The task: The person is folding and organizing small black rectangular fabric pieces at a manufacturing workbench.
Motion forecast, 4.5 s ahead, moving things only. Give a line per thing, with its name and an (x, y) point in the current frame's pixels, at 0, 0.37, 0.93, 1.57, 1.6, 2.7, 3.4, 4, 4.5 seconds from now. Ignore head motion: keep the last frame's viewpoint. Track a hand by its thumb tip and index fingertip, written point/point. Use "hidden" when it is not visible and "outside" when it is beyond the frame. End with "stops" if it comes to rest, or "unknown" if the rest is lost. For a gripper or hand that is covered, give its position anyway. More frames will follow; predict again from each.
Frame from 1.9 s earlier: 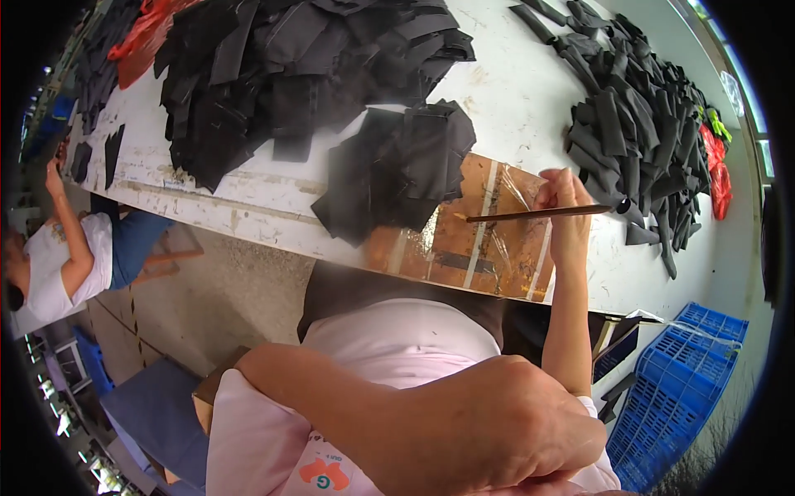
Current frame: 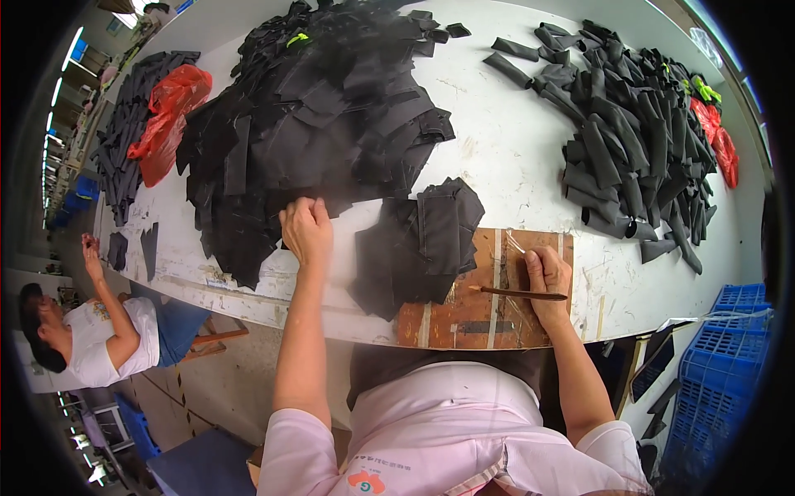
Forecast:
black fabric sleeve: (439, 232) (439, 232) (439, 232) (439, 232) (439, 232) (437, 266) (471, 337) (478, 349) (490, 309)
left hand: (321, 201)/(315, 209) (354, 231)/(347, 224) (440, 268)/(442, 233) (438, 301)/(436, 270) (439, 301)/(436, 271) (410, 259)/(410, 252) (441, 345)/(435, 338) (471, 346)/(472, 340) (478, 349)/(483, 325)

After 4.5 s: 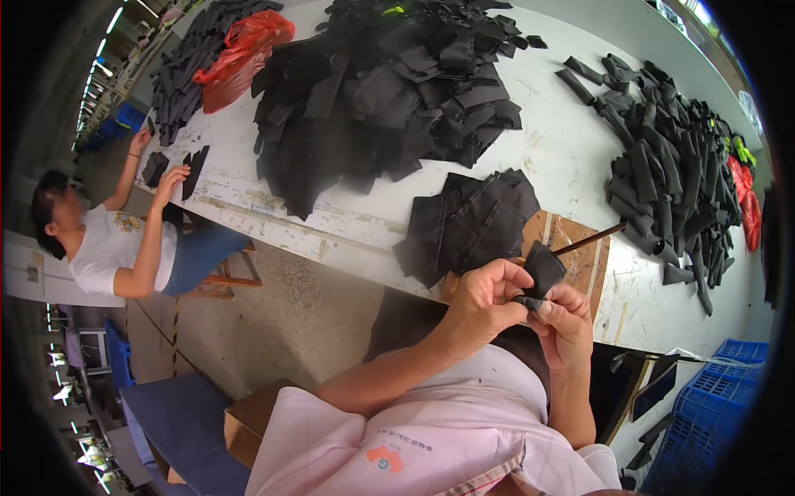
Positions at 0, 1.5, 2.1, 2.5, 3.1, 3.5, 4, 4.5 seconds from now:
black fabric sleeve: (540, 273) (556, 328) (599, 288) (589, 230) (584, 258) (571, 258) (578, 228) (584, 236)
left hand: (524, 308)/(533, 285) (536, 329)/(550, 296) (580, 281)/(586, 255) (558, 210)/(588, 194) (561, 236)/(569, 219) (550, 241)/(554, 226) (572, 238)/(569, 225) (602, 256)/(606, 236)
right hand: (542, 305)/(542, 305) (563, 307)/(560, 318) (596, 279)/(602, 284) (607, 220)/(593, 244) (588, 240)/(576, 251) (574, 233)/(563, 252) (563, 269)/(589, 245) (560, 267)/(573, 255)

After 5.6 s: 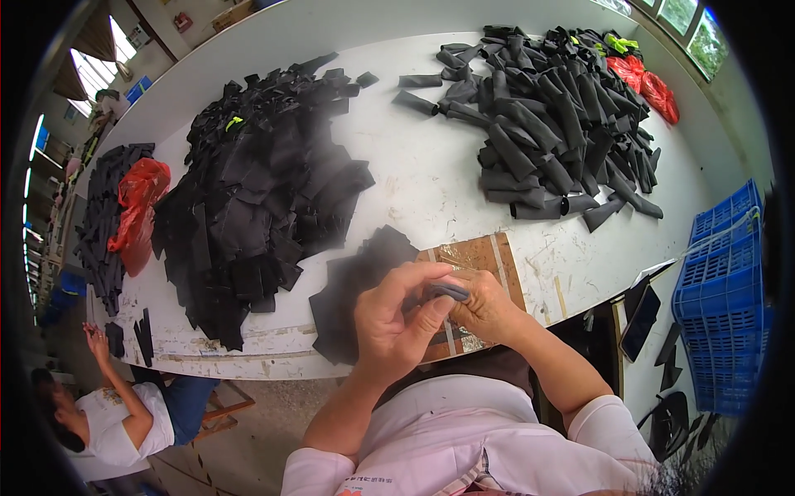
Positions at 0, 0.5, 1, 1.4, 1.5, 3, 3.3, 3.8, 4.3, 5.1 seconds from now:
black fabric sleeve: (442, 293) (417, 298) (409, 296) (516, 182) (534, 122) hidden hidden hidden hidden hidden
black fabric sleeve: hidden hidden hidden hidden hidden (426, 342) (418, 337) (414, 350) (415, 321) (429, 350)
left hand: (442, 294)/(442, 286) (375, 296)/(387, 286) (385, 288)/(384, 283) (346, 295)/(332, 286) (323, 305)/(304, 299) (409, 352)/(413, 349) (403, 348)/(400, 348) (402, 351)/(399, 346) (403, 352)/(395, 329) (424, 352)/(419, 337)
right hand: (435, 307)/(443, 299) (429, 316)/(448, 301) (430, 314)/(452, 304) (486, 228)/(468, 250) (532, 156)/(492, 179) (447, 350)/(446, 341) (427, 383)/(441, 340) (425, 351)/(424, 340) (424, 347)/(427, 353) (436, 348)/(443, 347)

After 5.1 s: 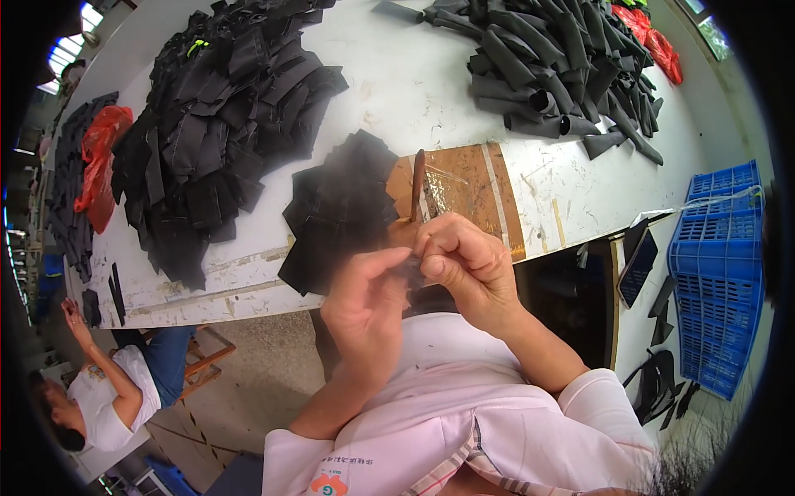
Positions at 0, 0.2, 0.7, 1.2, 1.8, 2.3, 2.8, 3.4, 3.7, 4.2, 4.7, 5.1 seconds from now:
black fabric sleeve: (412, 269) (410, 258) (409, 268) (447, 191) (378, 172) (419, 187) (394, 183) (456, 144) (455, 150) (469, 157) (445, 174) (443, 181)
left hand: (406, 271)/(399, 252) (399, 261)/(394, 246) (341, 214)/(451, 147) (416, 190)/(408, 142) (334, 175)/(370, 135) (390, 184)/(387, 154) (385, 192)/(379, 164) (472, 157)/(451, 151) (476, 162)/(459, 159) (486, 168)/(461, 173) (464, 178)/(446, 168) (442, 175)/(437, 168)
right hand: (422, 266)/(431, 265) (422, 259)/(434, 257) (451, 180)/(457, 210) (421, 148)/(428, 177) (403, 151)/(411, 181) (433, 174)/(438, 180) (413, 217)/(438, 205) (453, 189)/(460, 186) (446, 191)/(458, 198) (438, 202)/(445, 184) (419, 202)/(426, 202) (415, 212)/(419, 196)

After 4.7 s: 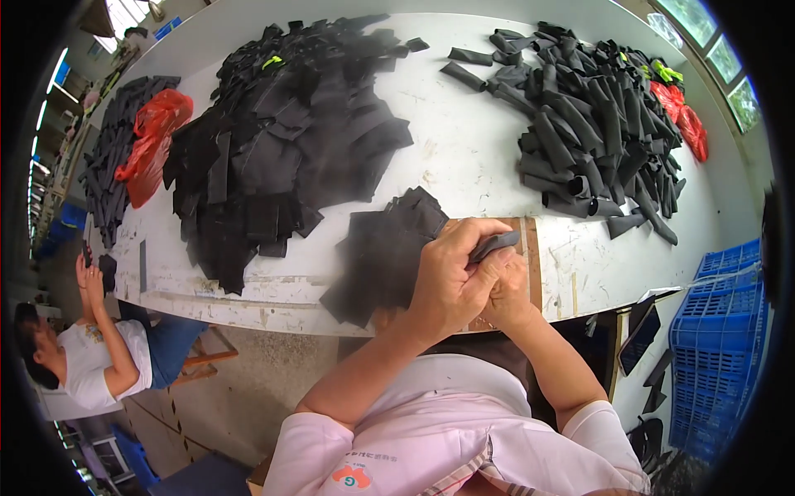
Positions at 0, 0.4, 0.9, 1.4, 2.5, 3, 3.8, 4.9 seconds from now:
black fabric sleeve: (494, 244) (492, 251) (458, 253) (558, 179) hidden hidden hidden hidden
black fabric sleeve: hidden hidden hidden hidden (462, 322) (474, 312) (470, 300) (467, 291)
left hand: (512, 252)/(498, 241) (498, 249)/(494, 242) (426, 239)/(444, 229) (369, 230)/(367, 212) (422, 330)/(421, 303) (434, 340)/(438, 320) (460, 325)/(459, 315) (452, 309)/(450, 309)
right hand: (466, 263)/(471, 264) (461, 271)/(468, 258) (452, 277)/(481, 272) (556, 208)/(524, 223) (463, 323)/(452, 315) (486, 305)/(476, 302) (458, 350)/(470, 313) (470, 318)/(475, 301)

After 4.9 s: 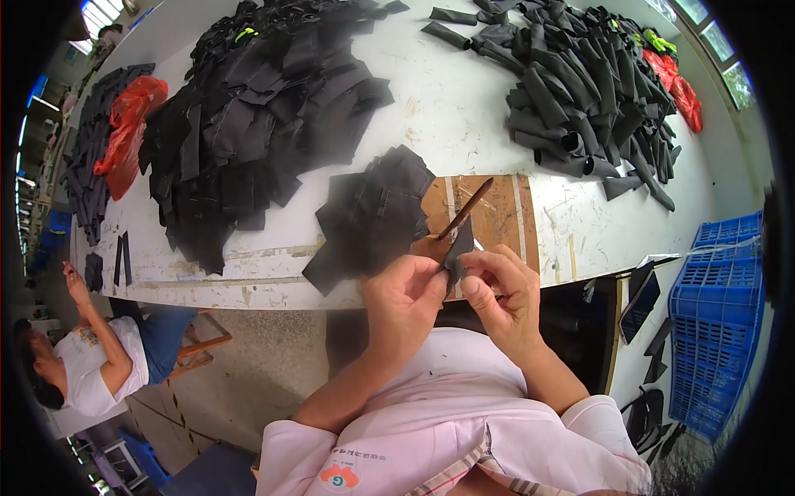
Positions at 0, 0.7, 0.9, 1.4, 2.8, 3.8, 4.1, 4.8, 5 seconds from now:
black fabric sleeve: (458, 254) (442, 258) (436, 263) (450, 329) (450, 202) (457, 207) (479, 204) (494, 186) (502, 188)
left hand: (443, 274)/(441, 275) (433, 284)/(431, 259) (415, 269)/(418, 249) (451, 333)/(463, 282) (417, 205)/(432, 181) (445, 207)/(440, 181) (468, 213)/(467, 179) (467, 200)/(461, 190) (486, 207)/(481, 187)
right hand: (463, 283)/(468, 265) (455, 277)/(454, 272) (453, 274)/(450, 277) (468, 288)/(465, 295) (465, 178)/(466, 211) (459, 185)/(460, 213) (471, 188)/(471, 209) (474, 210)/(483, 196) (482, 211)/(491, 205)

